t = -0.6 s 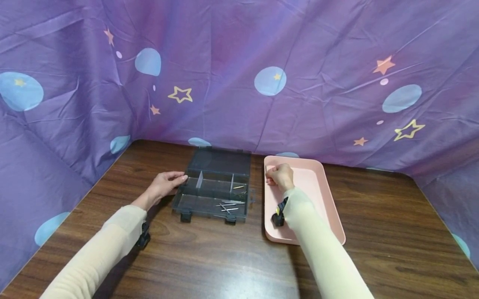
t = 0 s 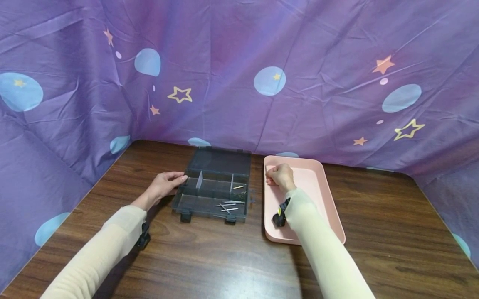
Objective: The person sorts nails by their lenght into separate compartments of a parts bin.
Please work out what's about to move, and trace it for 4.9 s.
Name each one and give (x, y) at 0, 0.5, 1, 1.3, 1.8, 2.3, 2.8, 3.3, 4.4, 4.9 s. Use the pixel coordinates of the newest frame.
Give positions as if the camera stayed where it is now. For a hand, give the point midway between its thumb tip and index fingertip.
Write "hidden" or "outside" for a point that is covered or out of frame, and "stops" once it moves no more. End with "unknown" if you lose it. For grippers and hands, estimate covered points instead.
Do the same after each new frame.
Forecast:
short brass nail: (266, 172) (267, 171) (268, 170) (271, 170) (271, 169) (253, 165) (242, 175) (240, 183) stops
right hand: (273, 175) (275, 174) (277, 174) (279, 174) (279, 170) (263, 171) (253, 179) (253, 181) (259, 164) (259, 168)

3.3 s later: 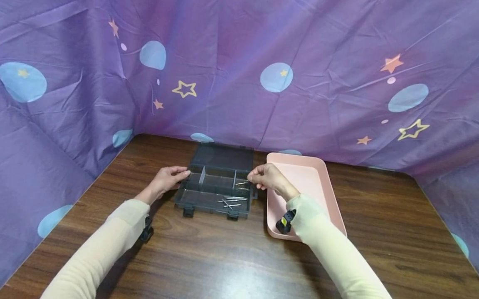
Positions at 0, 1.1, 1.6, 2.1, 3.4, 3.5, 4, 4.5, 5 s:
left hand: (196, 170) (197, 153) (202, 155) unknown
right hand: (256, 178) (262, 161) (261, 165) (261, 162) (263, 158) (263, 159) (263, 163) (262, 172) (260, 181)

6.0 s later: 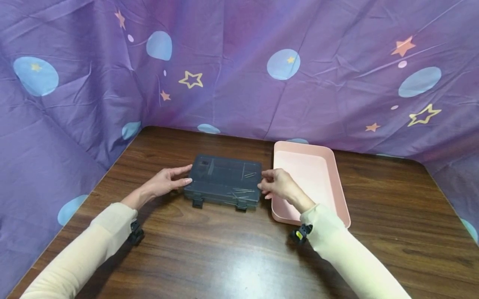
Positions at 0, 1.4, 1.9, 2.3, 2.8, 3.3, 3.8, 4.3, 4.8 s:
right hand: (267, 178) (265, 190) (262, 190) (260, 192) (259, 197) (259, 199) (259, 199) (256, 200) (255, 197)

